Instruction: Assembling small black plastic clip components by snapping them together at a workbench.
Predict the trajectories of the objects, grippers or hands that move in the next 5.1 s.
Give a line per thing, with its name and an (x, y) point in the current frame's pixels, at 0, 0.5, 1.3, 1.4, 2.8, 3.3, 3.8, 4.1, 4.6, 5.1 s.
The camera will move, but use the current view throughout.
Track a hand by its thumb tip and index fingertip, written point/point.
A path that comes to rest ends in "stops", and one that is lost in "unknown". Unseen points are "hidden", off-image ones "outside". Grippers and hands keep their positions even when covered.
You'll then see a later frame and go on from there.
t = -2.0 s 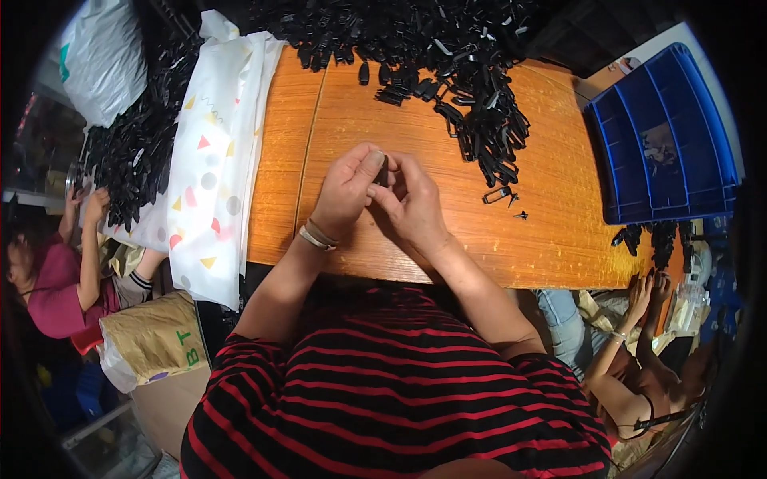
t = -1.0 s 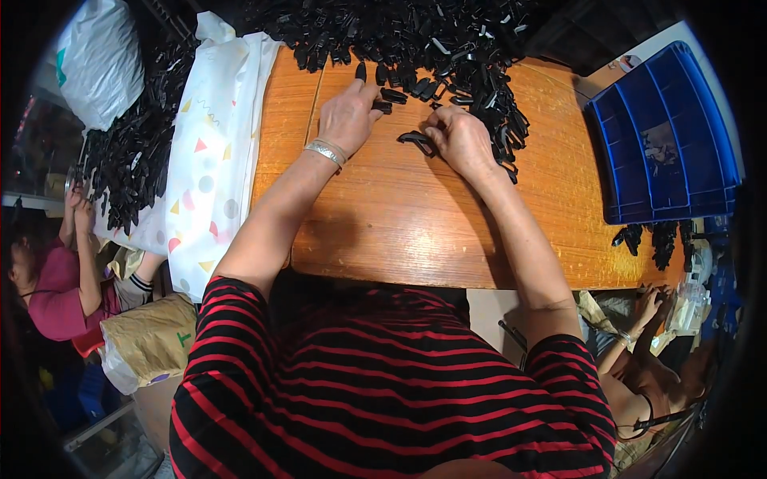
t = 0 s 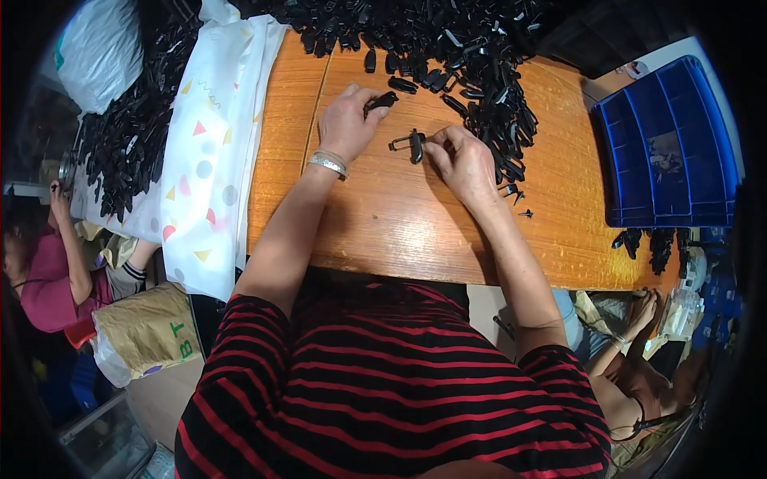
black clip cover: (381, 102) (380, 103) (398, 117) (398, 118) hidden hidden hidden hidden hidden hidden
black clip cover: (403, 85) (403, 85) (403, 85) (403, 85) (403, 85) (403, 85) (406, 95) (410, 114) (414, 128) (406, 144)
black clip frame: (416, 147) (408, 148) (413, 123) (413, 124) hidden hidden hidden hidden hidden hidden
black clip frame: (401, 143) (401, 143) (401, 143) (401, 143) (382, 141) (406, 151) (419, 176) (419, 166) (426, 134) hidden
left hand: (385, 108)/(378, 97) (380, 109)/(375, 97) (392, 127)/(395, 109) (393, 127)/(395, 109) (249, 317)/(241, 308) (365, 155)/(360, 159) (407, 86)/(390, 81) (407, 116)/(404, 99) (408, 132)/(411, 119) (406, 142)/(414, 139)
right hand: (434, 146)/(441, 139) (407, 159)/(422, 146) (412, 135)/(416, 116) (410, 136)/(415, 118) (377, 171)/(376, 150) (409, 158)/(409, 147) (423, 176)/(429, 170) (427, 170)/(435, 160) (421, 141)/(429, 129) (403, 157)/(423, 135)

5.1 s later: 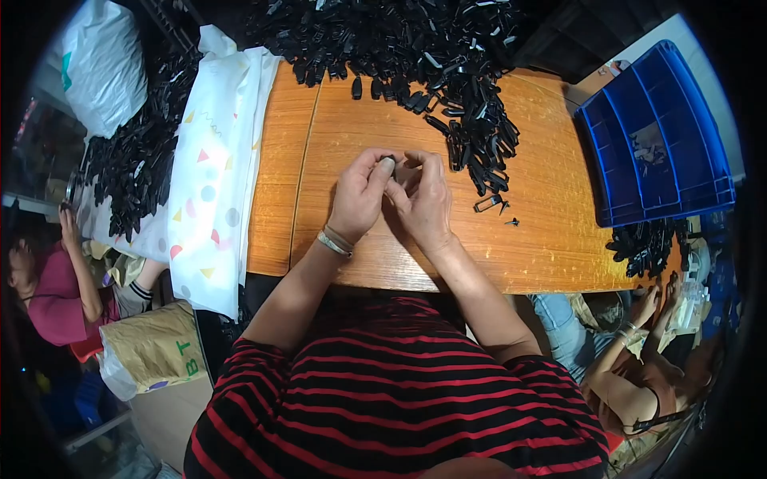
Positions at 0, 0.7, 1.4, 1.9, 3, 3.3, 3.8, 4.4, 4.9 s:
black clip cover: (356, 87) (344, 92) (362, 106) (378, 129) hidden hidden hidden hidden hidden
black clip frame: (437, 125) (433, 120) (393, 133) (391, 135) hidden hidden hidden hidden hidden
black clip frame: hidden hidden hidden hidden hidden (424, 150) (386, 164) (377, 178) (381, 151)
left hand: (392, 161)/(400, 158) (359, 91)/(357, 89) (362, 113)/(361, 106) (375, 135)/(376, 122) (386, 100)/(383, 95) (370, 99)/(383, 90) (348, 142)/(354, 131) (351, 132)/(358, 126) (362, 152)/(364, 139)
right hand: (390, 175)/(407, 154) (438, 125)/(446, 119) (400, 143)/(403, 128) (391, 143)/(395, 127) (450, 164)/(464, 149) (443, 161)/(448, 145) (422, 164)/(421, 152) (380, 184)/(389, 177) (384, 160)/(392, 147)

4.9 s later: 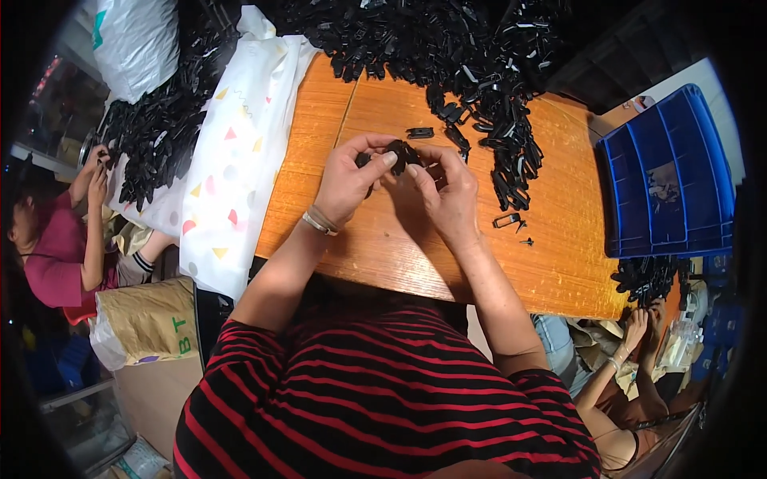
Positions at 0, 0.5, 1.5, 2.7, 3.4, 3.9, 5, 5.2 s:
black clip cover: (397, 153) (397, 156) (379, 205) hidden hidden hidden hidden hidden
black clip cover: (419, 133) (419, 133) (419, 133) (419, 133) (420, 134) (429, 164) (424, 161) (418, 168)
black clip frame: (449, 171) (449, 171) (449, 171) (435, 172) (428, 204) (442, 164) (433, 167) hidden
left hand: (393, 155)/(395, 142) (394, 167)/(394, 146) (377, 212)/(381, 198) (256, 334)/(250, 322) (416, 140)/(412, 127) (432, 175)/(428, 153) (419, 167)/(425, 150) (421, 176)/(428, 163)
right hand: (413, 166)/(421, 154) (404, 172)/(413, 160) (370, 217)/(374, 175) (432, 182)/(435, 170) (435, 209)/(441, 200) (440, 168)/(451, 162) (434, 175)/(438, 164) (423, 185)/(432, 170)

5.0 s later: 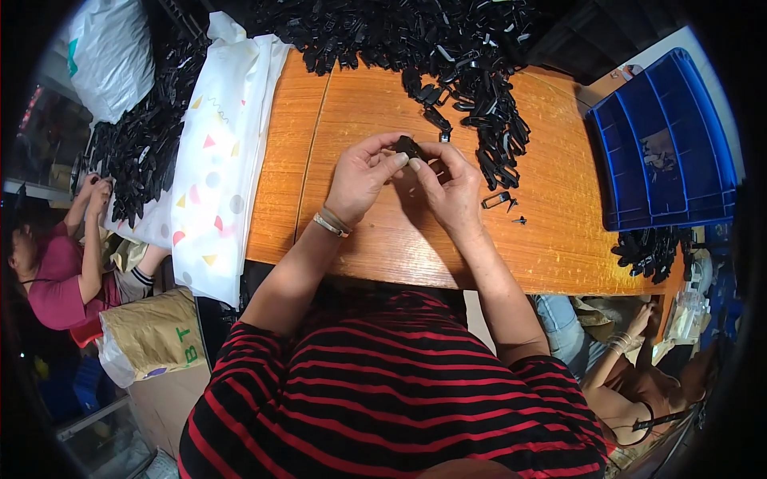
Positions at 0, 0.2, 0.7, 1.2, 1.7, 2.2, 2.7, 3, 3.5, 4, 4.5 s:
black clip cover: (404, 146) (399, 154) (404, 171) hidden hidden hidden hidden hidden hidden hidden hidden
black clip frame: (445, 138) (445, 138) (445, 138) (424, 120) (421, 125) (412, 139) (427, 136) (415, 133) (407, 146) (405, 139) hidden
black clip cover: hidden hidden hidden hidden (377, 119) (371, 134) (396, 144) stops
left hand: (400, 153)/(405, 135) (402, 161)/(409, 147) (404, 151)/(412, 171) (397, 83)/(414, 74) (370, 124)/(374, 111) (392, 137)/(389, 127) (396, 149)/(394, 136) (398, 154)/(396, 138) (390, 142)/(394, 131) (390, 140)/(397, 123) (393, 150)/(400, 128)
right hand: (416, 160)/(419, 148) (406, 171)/(413, 155) (390, 180)/(408, 158) (429, 130)/(434, 116) (428, 136)/(431, 121) (413, 148)/(424, 138) (421, 145)/(420, 126) (416, 142)/(418, 120) (416, 140)/(414, 135) (404, 150)/(406, 132) (406, 156)/(408, 136)

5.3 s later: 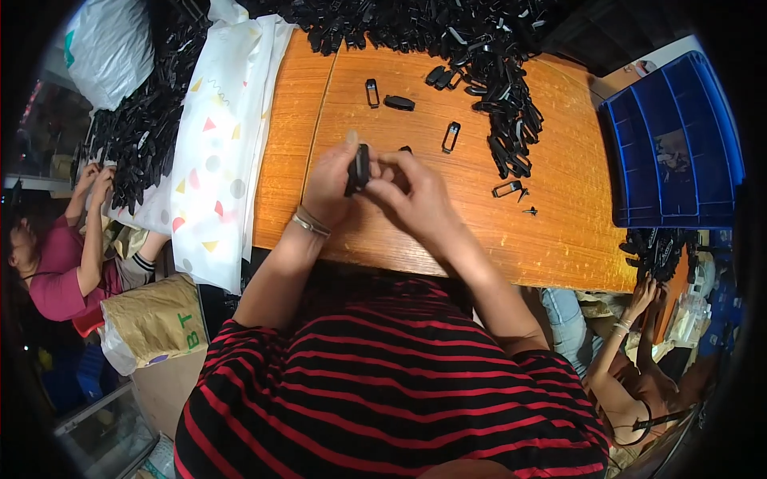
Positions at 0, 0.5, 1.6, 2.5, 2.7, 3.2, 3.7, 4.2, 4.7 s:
black clip cover: (361, 168) hidden (402, 155) (385, 149) (382, 155) hidden hidden hidden hidden
black clip cover: (399, 103) (406, 105) (431, 119) (421, 136) (425, 151) (331, 222) hidden hidden hidden
black clip frame: (405, 151) (408, 153) (452, 128) (429, 141) hidden hidden hidden hidden hidden
black clip frame: (451, 137) (451, 137) (451, 137) (451, 137) (451, 137) (451, 137) (442, 144) (428, 164) (428, 165)
left hand: (357, 132)/(376, 153) (402, 100)/(383, 103) (429, 123)/(432, 115) (415, 139)/(423, 125) (412, 141)/(423, 140) (321, 201)/(332, 207) (236, 299)/(227, 286) (441, 106)/(450, 66) (427, 81)/(436, 57)
right hand: (380, 177)/(390, 158) (401, 160)/(407, 147) (450, 137)/(459, 126) (416, 150)/(432, 129) (405, 161)/(411, 127) (354, 214)/(352, 201) (452, 150)/(445, 134) (429, 175)/(431, 158) (430, 175)/(431, 159)

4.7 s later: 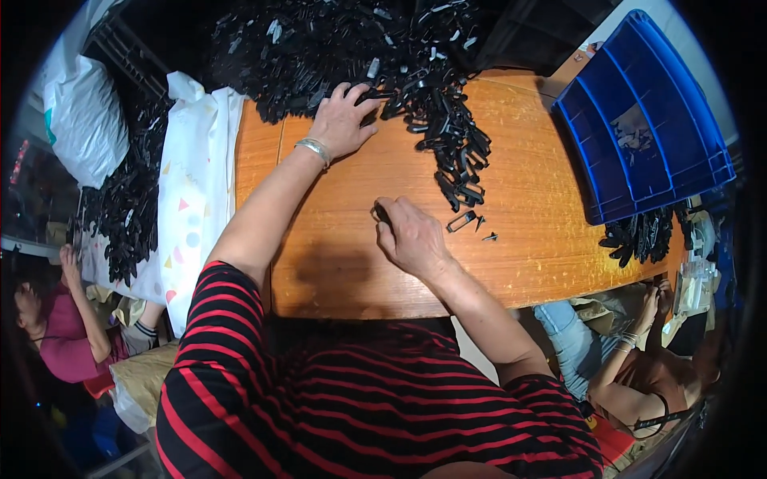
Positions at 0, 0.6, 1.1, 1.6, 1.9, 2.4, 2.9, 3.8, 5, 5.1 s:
black clip frame: (379, 213) (377, 209) (375, 218) (363, 214) (326, 223) hidden hidden hidden hidden hidden
black clip frame: (318, 151) (318, 151) (318, 151) (318, 151) (318, 151) (318, 151) (305, 198) (315, 190) hidden hidden
black clip cover: hidden (332, 184) (339, 197) (334, 208) (331, 212) (330, 237) hidden hidden hidden hidden
black clip cover: hidden hidden (280, 178) (280, 178) (280, 178) (280, 178) (281, 175) (301, 192) (311, 227) (307, 226)
bunch of black clip parts: (369, 102) (350, 161) stops
left hand: (372, 128)/(377, 102) (324, 174)/(325, 151) (334, 200)/(332, 192) (335, 214)/(332, 195) (327, 220)/(328, 199) (328, 233)/(340, 227) (283, 181)/(283, 187) (299, 198)/(303, 184) (299, 203)/(318, 217) (311, 190)/(319, 205)
right hand: (384, 222)/(383, 206) (393, 214)/(390, 189) (391, 214)/(391, 205) (376, 217)/(379, 204) (345, 223)/(346, 208) (336, 251)/(343, 225) (306, 218)/(315, 205) (318, 201)/(319, 183) (312, 241)/(318, 211) (332, 224)/(339, 199)

